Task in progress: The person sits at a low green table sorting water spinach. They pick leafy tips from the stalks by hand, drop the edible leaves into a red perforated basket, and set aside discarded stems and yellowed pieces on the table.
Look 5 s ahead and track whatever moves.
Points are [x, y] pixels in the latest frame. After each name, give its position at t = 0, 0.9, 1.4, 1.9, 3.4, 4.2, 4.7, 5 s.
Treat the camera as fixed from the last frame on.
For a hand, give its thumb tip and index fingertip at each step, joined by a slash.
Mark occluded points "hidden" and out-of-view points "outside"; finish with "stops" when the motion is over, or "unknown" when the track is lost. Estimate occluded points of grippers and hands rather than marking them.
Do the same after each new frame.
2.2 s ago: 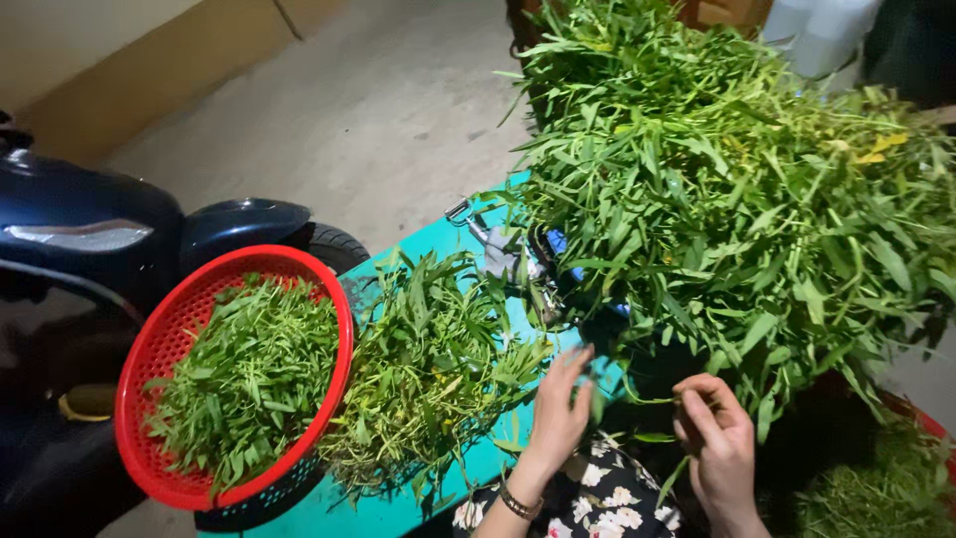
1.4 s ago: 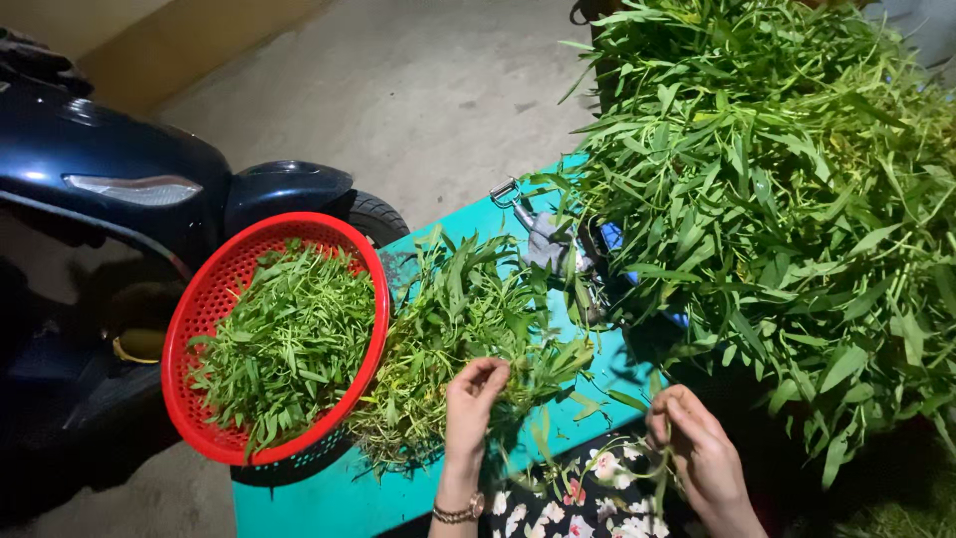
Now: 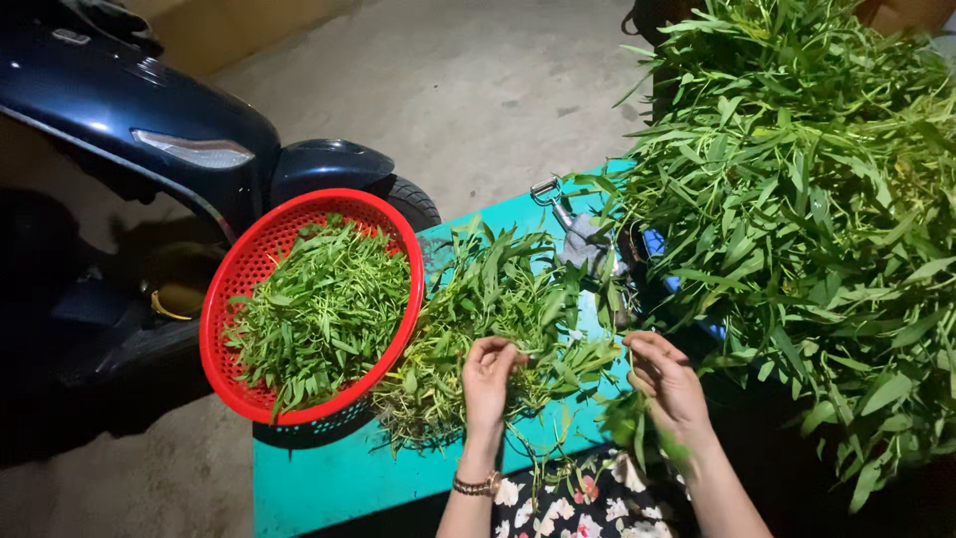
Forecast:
pile of water spinach stems and leaves: [485, 332] [485, 332] [485, 332] [485, 332] [485, 332] [460, 308] [454, 323] [454, 323]
leafy water spinach stalk: [635, 411] [542, 422] [461, 444] [429, 461] hidden hidden hidden hidden
left hand: [511, 344]/[509, 337] [524, 386]/[518, 383] [441, 435]/[431, 425] [396, 457]/[391, 461] [488, 410]/[465, 392] [455, 360]/[440, 319] [479, 406]/[469, 393] [533, 381]/[523, 367]
right hand: [635, 343]/[626, 338] [540, 385]/[536, 381] [464, 428]/[464, 426] [426, 445]/[425, 440] [525, 330]/[518, 314] [481, 357]/[460, 319] [567, 340]/[562, 328] [600, 375]/[591, 364]

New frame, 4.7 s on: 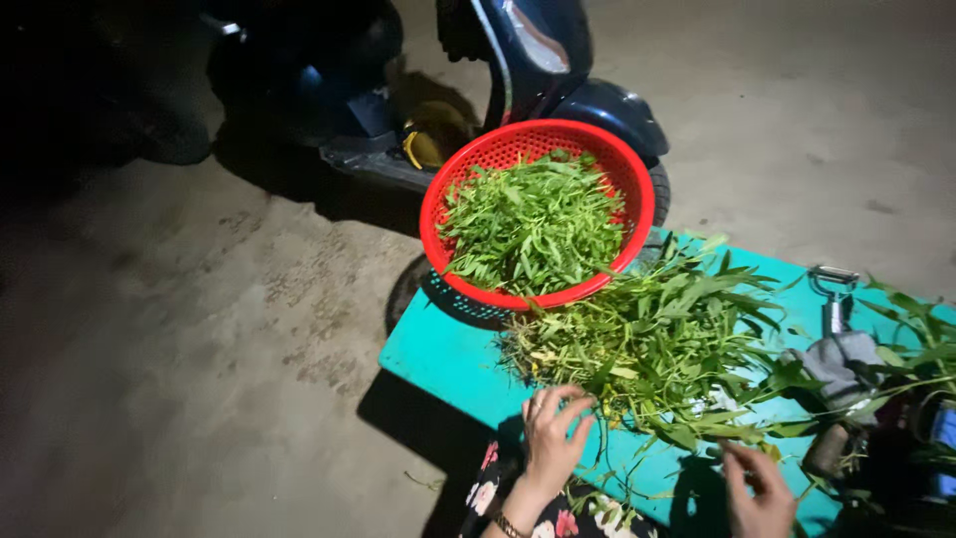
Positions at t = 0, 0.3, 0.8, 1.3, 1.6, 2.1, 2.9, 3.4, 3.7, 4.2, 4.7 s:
left hand: [593, 420]/[592, 402] [657, 441]/[656, 423] [650, 400]/[644, 380] [630, 402]/[623, 379] [628, 401]/[621, 375] [660, 422]/[658, 416] [624, 397]/[622, 384] [622, 444]/[628, 416] [637, 441]/[639, 417] [660, 448]/[666, 442] [660, 454]/[666, 447]
right hand: [724, 438]/[725, 422] [732, 495]/[729, 478] [696, 487]/[692, 477] [665, 419]/[665, 389] [692, 437]/[692, 412] [694, 451]/[701, 419] [815, 482]/[814, 473] [661, 420]/[658, 406] [728, 455]/[731, 445] [735, 474]/[747, 455] [705, 488]/[706, 469]

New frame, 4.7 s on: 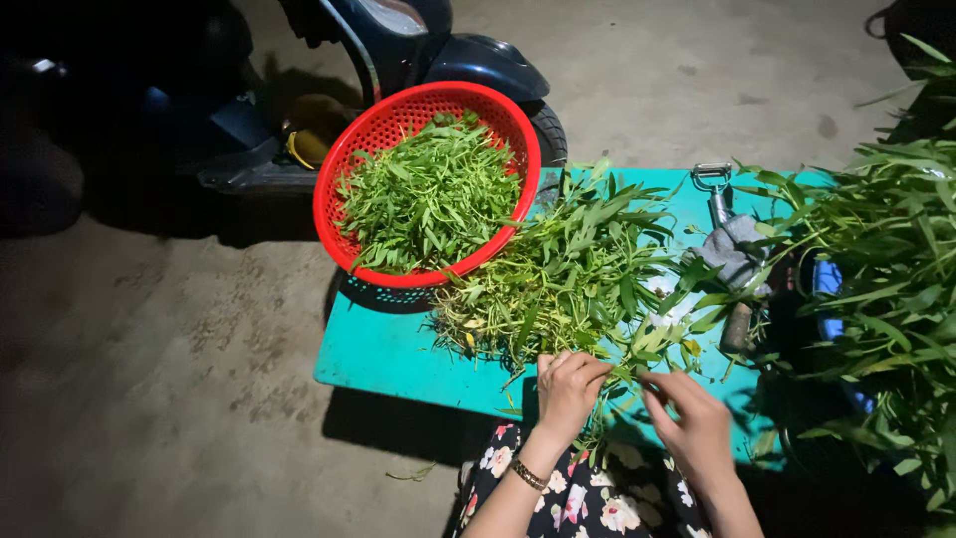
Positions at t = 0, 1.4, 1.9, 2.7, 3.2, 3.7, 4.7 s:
handful of water spinach tips: hidden hidden hidden [692, 435] [682, 430] [705, 425] [722, 405]
left hand: [606, 375]/[609, 367] [631, 394]/[627, 390] [623, 399]/[616, 399] [613, 380]/[608, 370] [624, 397]/[614, 384] [623, 351]/[624, 345] [613, 365]/[618, 359]
right hand: [648, 393]/[645, 376] [640, 392]/[640, 384] [626, 405]/[620, 401] [691, 385]/[682, 389] [659, 382]/[657, 366] [680, 385]/[679, 375] [734, 351]/[729, 346]

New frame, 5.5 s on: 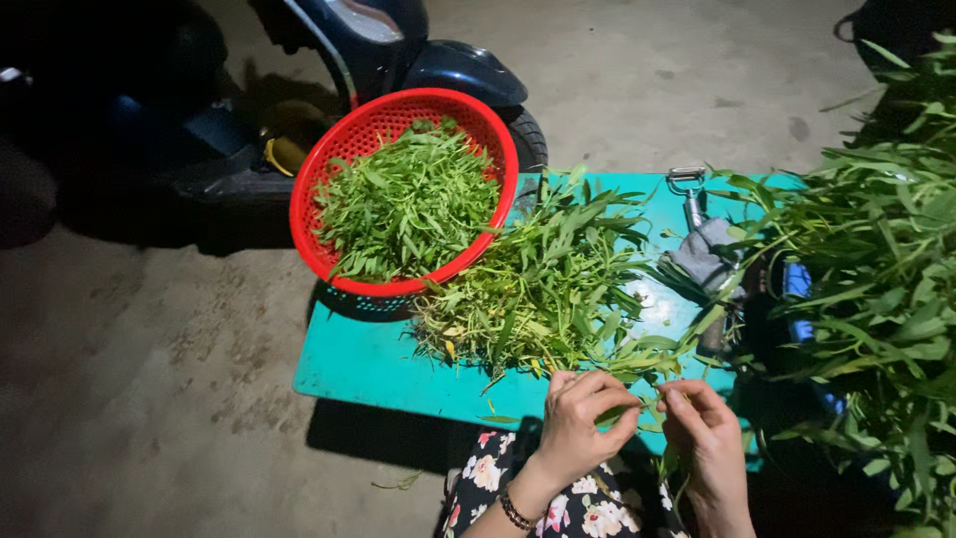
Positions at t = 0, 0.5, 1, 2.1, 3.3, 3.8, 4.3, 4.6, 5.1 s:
handful of water spinach tips: [672, 441] [720, 460] [688, 453] [615, 403] [661, 452] [615, 444] [679, 447] [698, 468] [702, 481]
left hand: [635, 412]/[631, 406] [626, 383]/[627, 377] [520, 269]/[518, 256] [505, 295]/[497, 289] [574, 400]/[568, 386] [576, 401]/[572, 395] [576, 401]/[570, 380] [587, 392]/[590, 374] [680, 459]/[675, 449]
right hand: [674, 394]/[666, 388] [738, 413]/[736, 411] [708, 397]/[691, 395] [596, 380]/[596, 337] [637, 426]/[634, 415] [597, 414]/[596, 391] [687, 379]/[675, 375] [711, 410]/[698, 408] [692, 451]/[687, 452]

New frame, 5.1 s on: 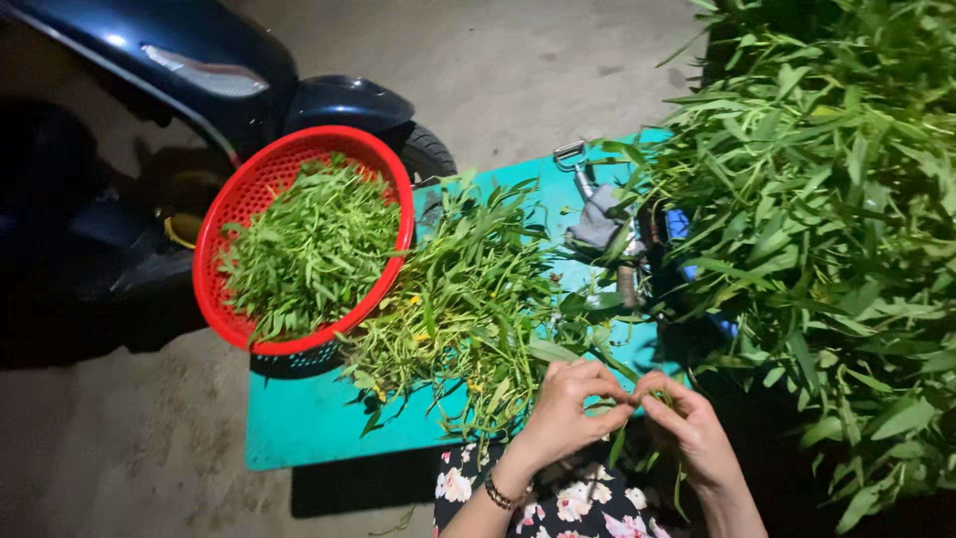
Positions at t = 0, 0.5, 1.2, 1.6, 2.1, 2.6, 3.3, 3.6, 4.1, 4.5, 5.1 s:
handful of water spinach tips: [660, 426] [685, 435] [702, 419] [727, 424] [767, 441] [769, 466] [763, 493] [724, 470] [705, 450] [696, 448] [710, 451]
left hand: [628, 414]/[622, 406] [588, 342]/[590, 313] [560, 327]/[559, 318] [666, 371]/[668, 363] [617, 320]/[610, 289] [757, 450]/[755, 414] [609, 317]/[605, 281] [666, 430]/[664, 410] [682, 435]/[678, 425] [651, 380]/[649, 381] [654, 414]/[654, 404]
right hand: [645, 401]/[641, 404] [687, 401]/[675, 402] [711, 375]/[701, 370] [717, 386]/[717, 367] [807, 401]/[795, 387] [781, 428]/[768, 417] [817, 439]/[801, 436] [765, 415]/[750, 407] [715, 404]/[709, 397] [718, 399]/[709, 389] [697, 408]/[694, 396]

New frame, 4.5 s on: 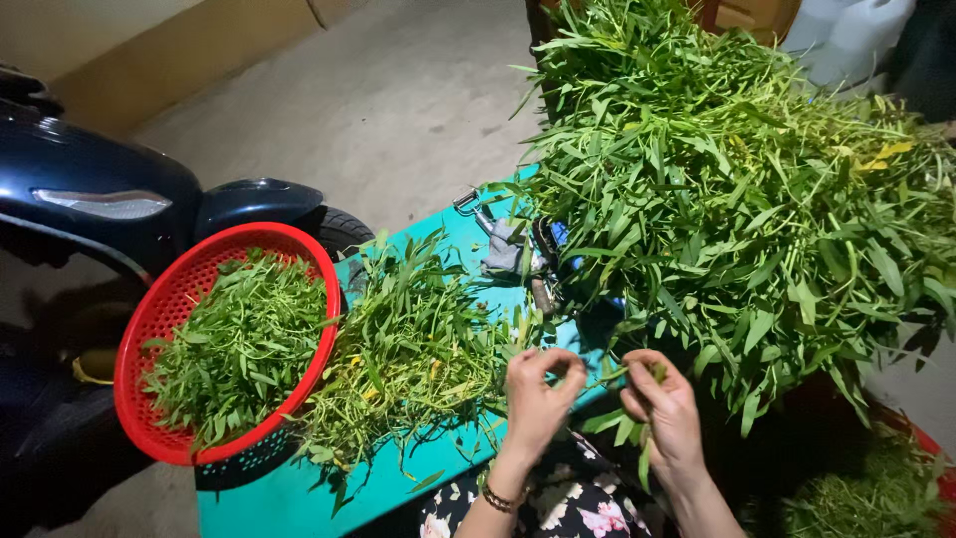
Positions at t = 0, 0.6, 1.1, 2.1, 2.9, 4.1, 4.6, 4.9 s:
pile of water spinach stems and leaves: [406, 356] [406, 356] [406, 356] [406, 356] [406, 356] [397, 338] stops
handful of water spinach tips: [635, 415] [647, 415] [617, 412] [522, 387] [206, 343] hidden hidden hidden
left hand: [579, 366]/[579, 369] [589, 395]/[588, 386] [569, 404]/[566, 400] [539, 390]/[500, 352] [182, 283]/[126, 314] [402, 402]/[367, 378] [390, 416]/[365, 404] [467, 402]/[449, 382]
right hand: [638, 367]/[630, 362] [626, 381]/[621, 372] [598, 390]/[596, 382] [544, 338]/[509, 337] [548, 348]/[523, 354] [440, 364]/[427, 353] [491, 368]/[485, 355] [519, 372]/[516, 364]

